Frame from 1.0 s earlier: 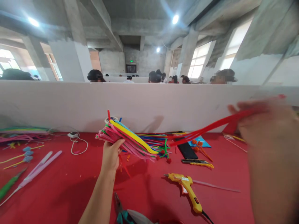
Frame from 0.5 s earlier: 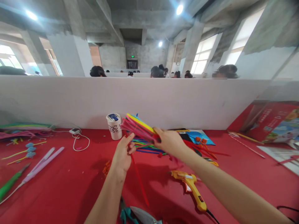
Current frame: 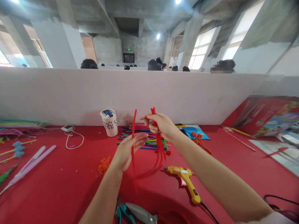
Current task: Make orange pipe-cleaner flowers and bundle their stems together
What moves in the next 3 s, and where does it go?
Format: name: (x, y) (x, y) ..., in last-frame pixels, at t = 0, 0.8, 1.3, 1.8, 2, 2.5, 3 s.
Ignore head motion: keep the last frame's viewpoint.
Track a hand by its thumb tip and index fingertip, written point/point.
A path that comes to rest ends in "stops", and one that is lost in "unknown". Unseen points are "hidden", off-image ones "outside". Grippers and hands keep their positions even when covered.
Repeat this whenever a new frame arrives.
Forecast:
bunch of red pipe cleaners: (158, 140) (155, 188) outside outside outside outside outside
left hand: (139, 136)/(143, 135) (163, 184)/(167, 199) (168, 196)/(168, 206) (163, 218)/outside (166, 210)/(165, 214) (169, 205)/(168, 209) (170, 208)/(170, 216)
right hand: (149, 117)/(141, 120) (162, 152)/(153, 151) (175, 188)/(168, 182) (164, 202)/(158, 208) (163, 203)/(159, 204) (172, 199)/(173, 203) (172, 201)/(170, 202)

